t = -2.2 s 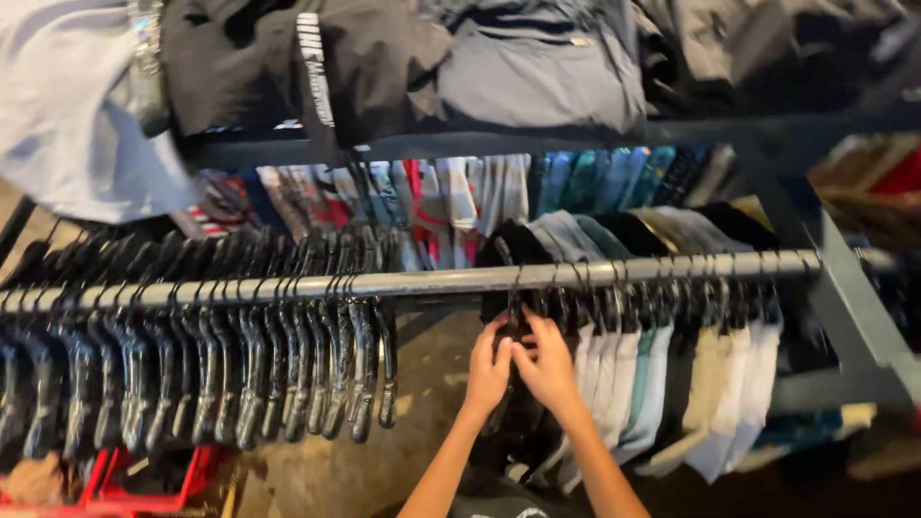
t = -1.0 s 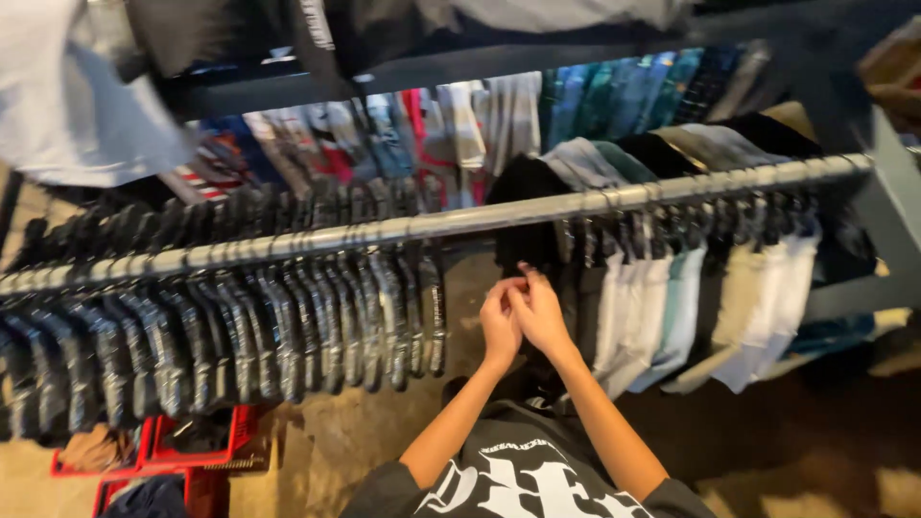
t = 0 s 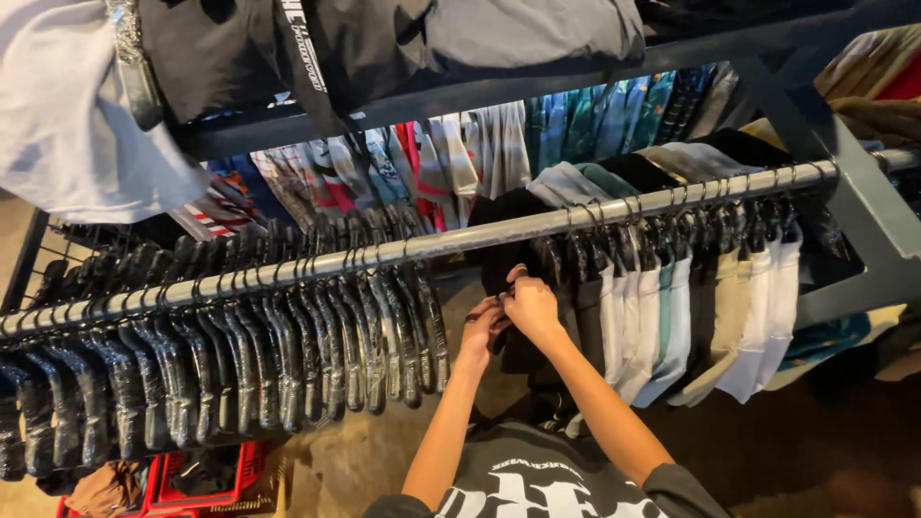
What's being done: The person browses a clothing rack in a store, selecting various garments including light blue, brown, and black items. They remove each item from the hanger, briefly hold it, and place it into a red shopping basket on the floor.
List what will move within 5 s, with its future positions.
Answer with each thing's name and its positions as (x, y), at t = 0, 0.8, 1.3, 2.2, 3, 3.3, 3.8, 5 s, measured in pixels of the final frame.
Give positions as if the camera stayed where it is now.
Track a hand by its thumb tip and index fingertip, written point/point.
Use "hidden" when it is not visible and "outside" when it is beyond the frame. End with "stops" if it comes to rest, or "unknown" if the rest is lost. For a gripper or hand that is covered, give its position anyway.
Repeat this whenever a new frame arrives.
black garment: (518, 295) (561, 333) (519, 384) (550, 420) outside outside outside (176, 453)
black plastic-wrapped hanger: (555, 262) (562, 272) (541, 295) (530, 313) stops
left hand: (499, 307)/(501, 298) (574, 351)/(559, 313) (520, 382)/(519, 367) (536, 462)/(530, 435) (381, 502)/(380, 496) outside outside outside
right hand: (505, 293)/(513, 281) (581, 343)/(590, 324) (521, 373)/(529, 354) (555, 384)/(557, 393) outside/(428, 505) outside outside outside

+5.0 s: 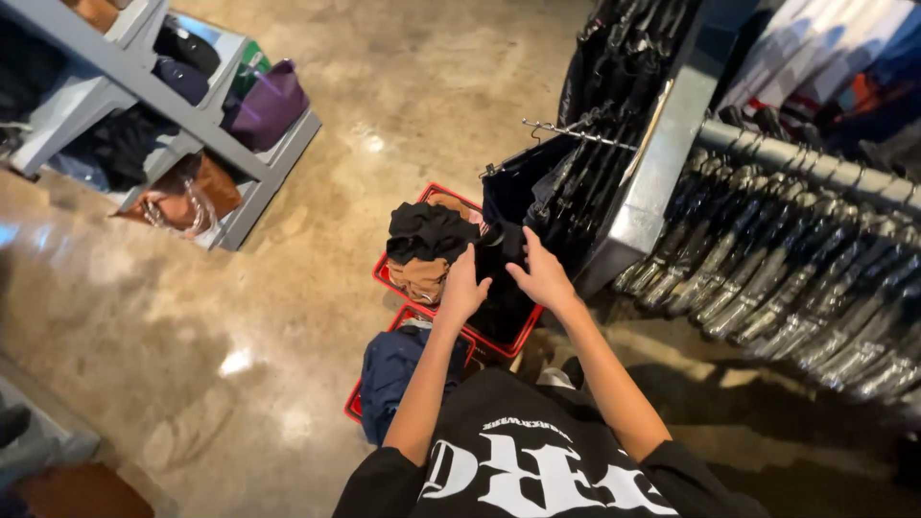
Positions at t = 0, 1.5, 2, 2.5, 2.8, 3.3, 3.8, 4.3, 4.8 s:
left hand: (490, 277)/(471, 243) outside outside outside outside outside outside unknown
right hand: (510, 264)/(523, 227) outside outside outside outside outside outside outside outside

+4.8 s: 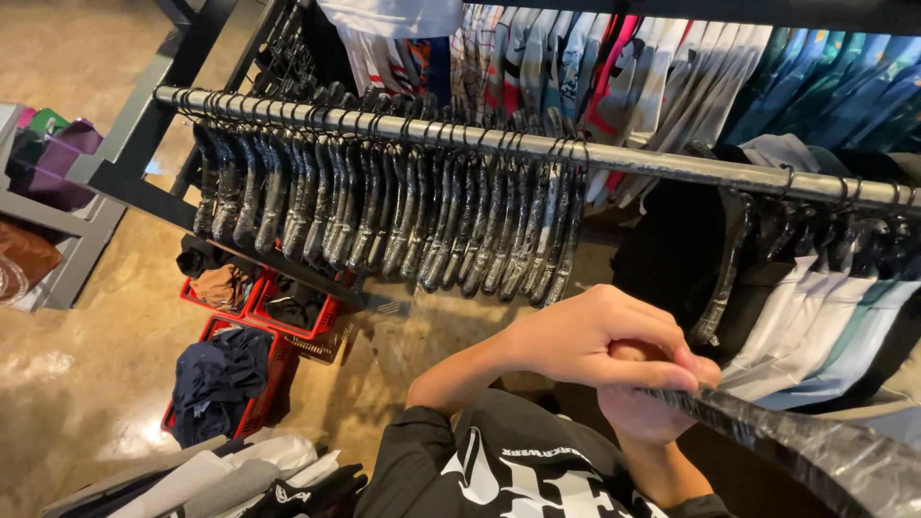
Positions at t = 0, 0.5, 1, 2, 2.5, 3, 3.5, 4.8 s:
black plastic-wrapped hanger: (835, 449) (835, 445) (841, 432) (809, 449) (749, 348) (632, 235) (639, 236) (551, 224)
black plastic-wrapped hanger: (728, 266) (728, 266) (728, 266) (728, 266) (728, 266) (728, 266) (728, 266) (636, 209)
left hand: (680, 392)/(675, 376) (685, 382)/(683, 373) (683, 371)/(684, 363) (673, 380)/(669, 363) (663, 325)/(669, 330) (651, 330)/(650, 324) (633, 288)/(644, 298) (627, 327)/(624, 315)
right hand: (701, 362)/(657, 380) (702, 387)/(650, 380) (716, 363)/(654, 372) (686, 351)/(660, 379) (674, 321)/(646, 322) (665, 329)/(634, 323) (641, 302)/(639, 288) (647, 195)/(681, 179)

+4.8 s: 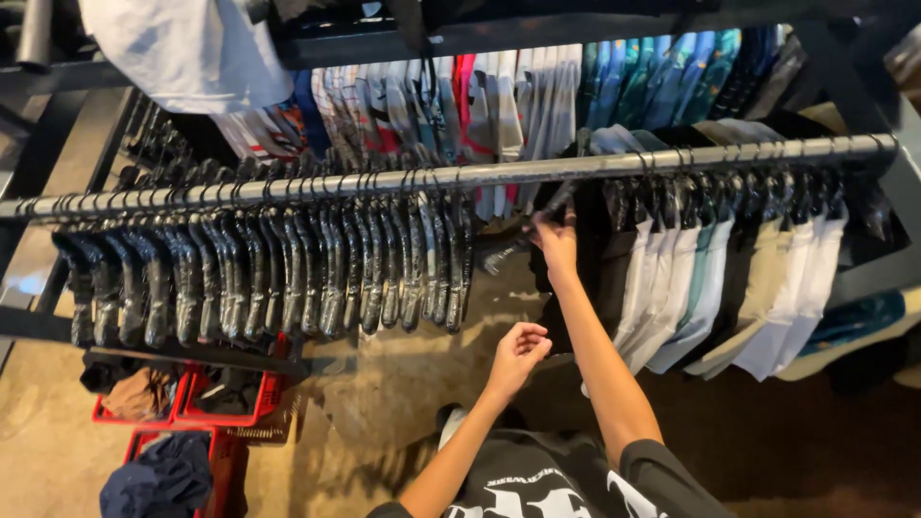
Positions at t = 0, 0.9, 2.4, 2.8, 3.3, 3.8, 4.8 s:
black plastic-wrapped hanger: (535, 227) (480, 256) stops
dark gray-brown garment: (610, 281) (630, 231) (647, 229) (659, 223) (662, 223) (648, 219) (662, 229)
left hand: (548, 341)/(543, 330) (563, 305)/(565, 302) (566, 264)/(578, 255) (575, 254)/(588, 245) (582, 253)/(587, 246) (591, 261)/(593, 253) (642, 287)/(628, 228)
right hand: (536, 215)/(562, 195) (583, 252)/(607, 220) (580, 248)/(584, 253) (590, 240)/(590, 244) (598, 248)/(600, 251) (600, 255)/(601, 242) (627, 267)/(651, 246)

